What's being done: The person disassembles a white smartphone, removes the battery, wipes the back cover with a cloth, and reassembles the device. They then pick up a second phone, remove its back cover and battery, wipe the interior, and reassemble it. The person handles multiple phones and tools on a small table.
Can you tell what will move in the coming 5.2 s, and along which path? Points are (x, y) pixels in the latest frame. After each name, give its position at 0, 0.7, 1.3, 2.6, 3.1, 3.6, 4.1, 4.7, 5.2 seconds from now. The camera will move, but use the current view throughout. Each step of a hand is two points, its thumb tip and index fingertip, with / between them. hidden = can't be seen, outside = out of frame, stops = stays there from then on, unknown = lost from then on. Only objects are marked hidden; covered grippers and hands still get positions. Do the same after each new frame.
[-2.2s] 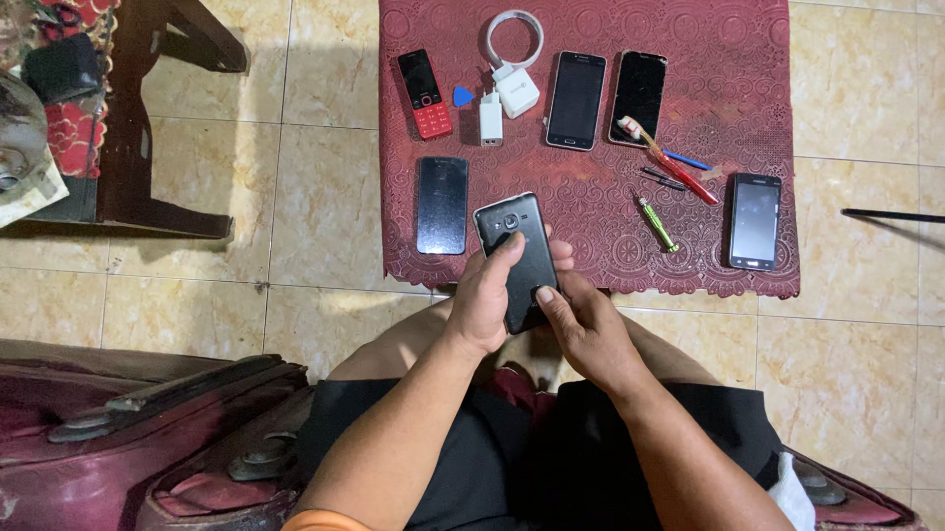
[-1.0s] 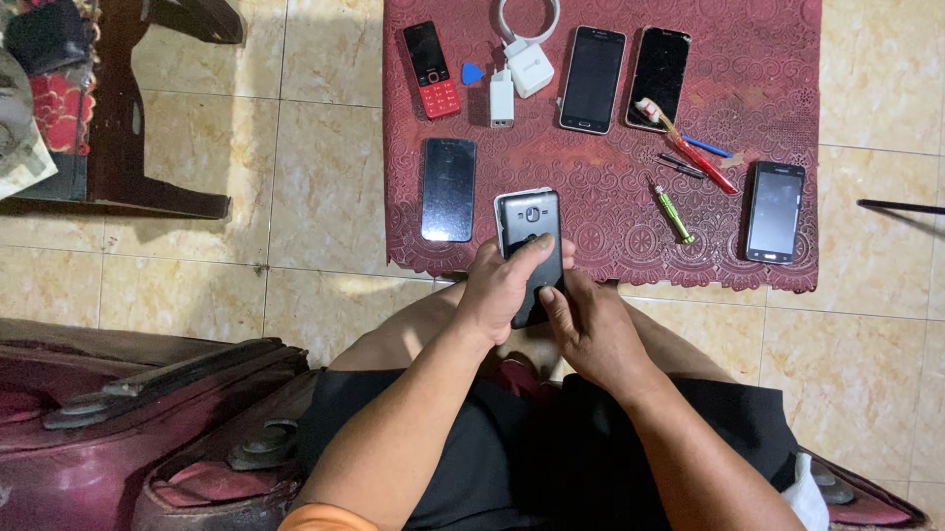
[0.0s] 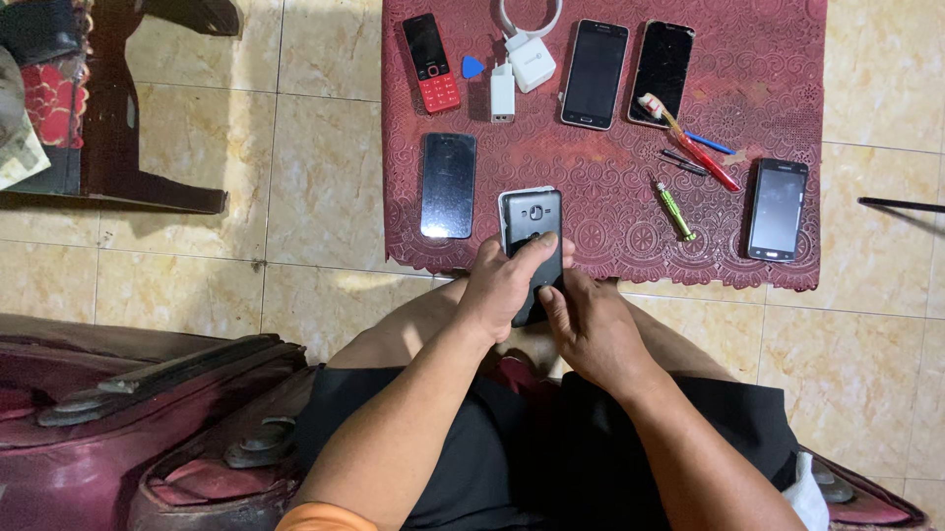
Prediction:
white smartphone with black back cover: (533, 257) (540, 256) (520, 254) (518, 247) (514, 247) (518, 253) (540, 240) (538, 254) (544, 263)
left hand: (548, 239)/(564, 243) (560, 248)/(565, 235) (536, 231)/(542, 225) (535, 230)/(534, 199) (525, 229)/(526, 196) (531, 227)/(529, 197) (506, 212)/(525, 209) (520, 221)/(529, 215) (547, 237)/(562, 219)
right hand: (542, 294)/(550, 286) (540, 315)/(546, 297) (532, 319)/(549, 286) (526, 327)/(561, 249) (525, 331)/(554, 250) (538, 321)/(546, 261) (562, 302)/(554, 280) (555, 293)/(557, 270) (563, 289)/(554, 272)

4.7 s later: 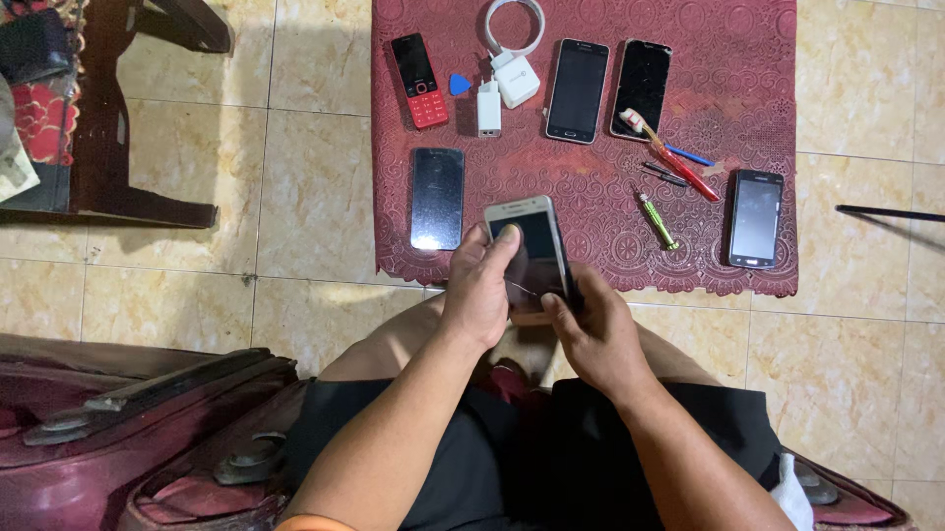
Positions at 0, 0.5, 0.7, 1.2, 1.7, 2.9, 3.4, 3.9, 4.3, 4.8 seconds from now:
white smartphone with black back cover: (529, 261) (535, 270) (531, 268) (534, 269) (534, 270) (532, 277) stops
left hand: (511, 230)/(519, 223) (538, 245)/(552, 228) (533, 239)/(548, 225) (539, 241)/(551, 224) (543, 244)/(549, 222) (541, 250)/(546, 244) stops
right hand: (546, 300)/(547, 277) (554, 296)/(545, 279) (551, 301)/(542, 275) (552, 298)/(546, 284) (548, 301)/(548, 287) (536, 313)/(560, 299) (535, 321)/(553, 300) stops

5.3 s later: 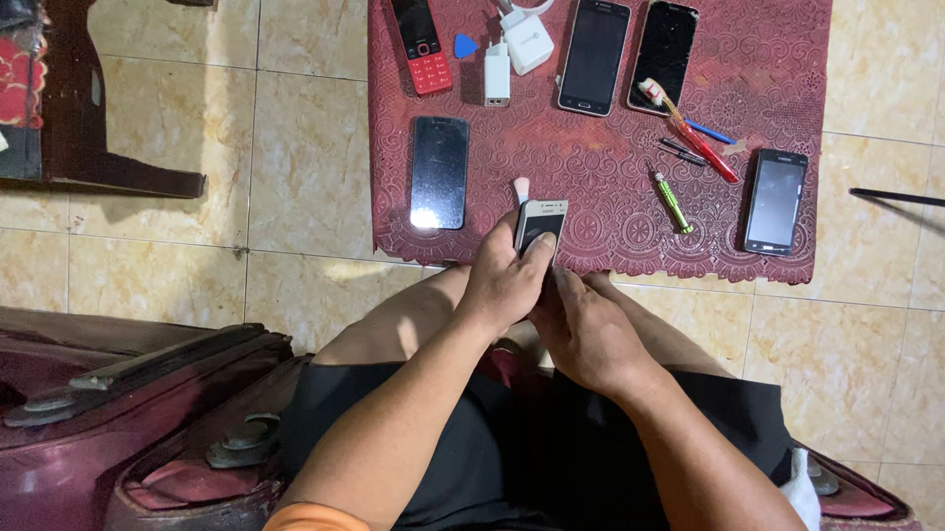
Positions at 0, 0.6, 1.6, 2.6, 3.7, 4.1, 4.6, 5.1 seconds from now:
white smartphone with black back cover: (537, 260) (525, 245) (536, 244) (525, 236) (517, 245) stops
left hand: (551, 235)/(559, 222) (532, 217)/(535, 192) (541, 217)/(548, 204) (526, 213)/(535, 210) (531, 217)/(533, 195) (532, 215)/(528, 186) (537, 211)/(543, 205) (541, 216)/(547, 219)
right hand: (537, 313)/(546, 276) (539, 300)/(548, 267) (564, 272)/(550, 279) (526, 313)/(544, 250) (518, 327)/(535, 266) (520, 327)/(536, 261) (520, 328)/(539, 265) (520, 330)/(538, 271)

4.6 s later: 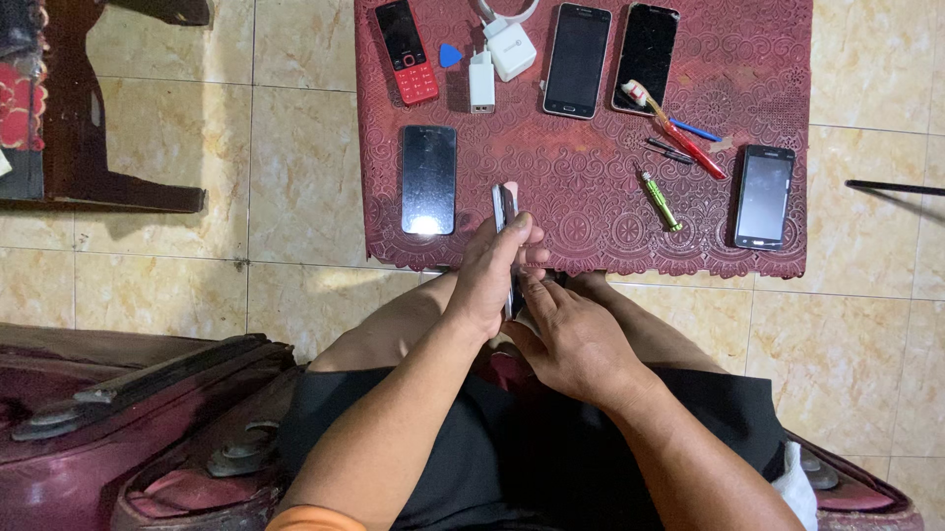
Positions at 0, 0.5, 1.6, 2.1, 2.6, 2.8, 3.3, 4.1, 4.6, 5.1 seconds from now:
white smartphone with black back cover: (505, 251) (509, 254) (517, 259) (518, 260) (501, 243) (503, 246) (532, 306) outside outside outside
left hand: (523, 218)/(532, 212) (528, 222)/(535, 225) (544, 233)/(539, 235) (545, 235)/(542, 236) (508, 210)/(520, 206) (495, 200)/(520, 207) (492, 248)/(520, 244) outside outside outside
right hand: (511, 332)/(528, 271) (511, 335)/(527, 276) (513, 340)/(529, 304) (514, 342)/(528, 313) (504, 325)/(519, 264) (502, 318)/(519, 257) (530, 360)/(540, 312) outside outside outside

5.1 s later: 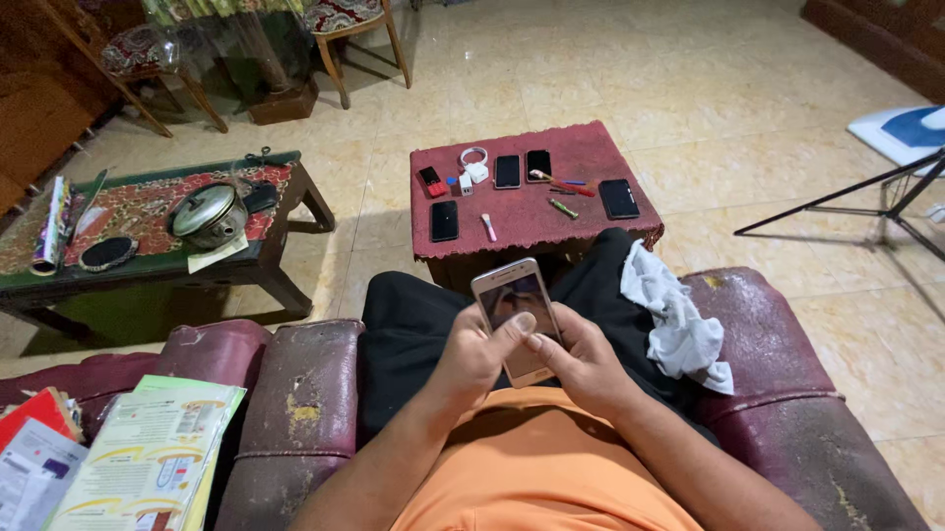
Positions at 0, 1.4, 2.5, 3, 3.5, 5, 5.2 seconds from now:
white smartphone with black back cover: (520, 322) (547, 330) (553, 329) (552, 330) (552, 331) (539, 372) (538, 371)
left hand: (526, 318)/(537, 312) (533, 364)/(538, 345) (531, 372)/(527, 316) (519, 361)/(523, 344) (515, 356)/(513, 343) (520, 383)/(530, 358) (524, 382)/(532, 359)
right hand: (532, 340)/(520, 321) (589, 307)/(577, 300) (582, 313)/(578, 305) (586, 313)/(591, 315) (588, 334)/(583, 317) (567, 389)/(546, 357) (563, 386)/(543, 358)

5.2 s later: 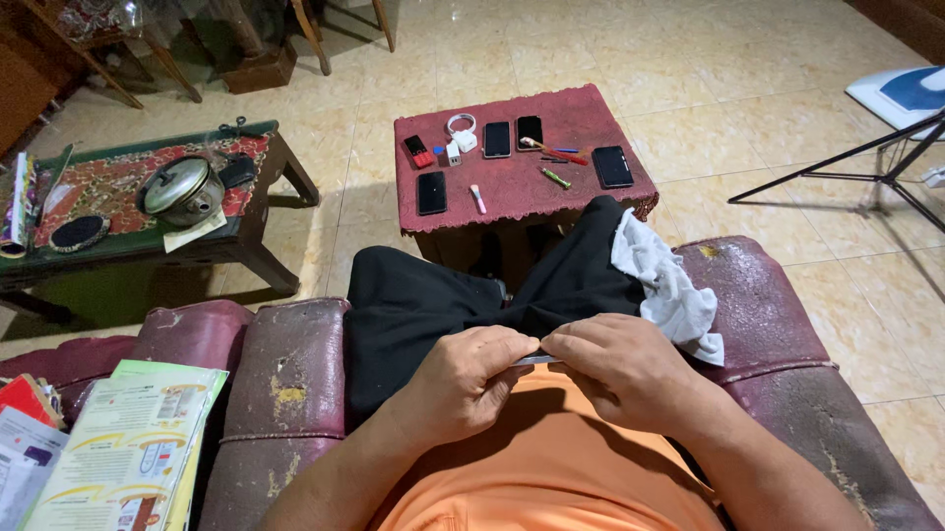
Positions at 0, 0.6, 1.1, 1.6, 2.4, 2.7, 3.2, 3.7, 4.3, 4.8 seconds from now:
white smartphone with black back cover: (540, 357) (505, 307) (508, 320) (504, 317) (514, 328) (492, 307) (496, 299) (496, 311) (496, 272) (490, 255)
left hand: (526, 368)/(534, 344) (485, 290)/(502, 281) (494, 315)/(503, 295) (484, 310)/(490, 300) (520, 343)/(524, 324) (504, 317)/(504, 308) (499, 314)/(509, 304) (479, 298)/(490, 296) (499, 274)/(509, 276) (491, 250)/(499, 250)
right hand: (567, 373)/(545, 343) (529, 342)/(517, 309) (541, 318)/(541, 333) (543, 318)/(540, 334) (543, 313)/(547, 339) (518, 343)/(525, 279) (518, 345)/(512, 280) (541, 307)/(517, 331) (529, 285)/(518, 294) (511, 268)/(507, 267)

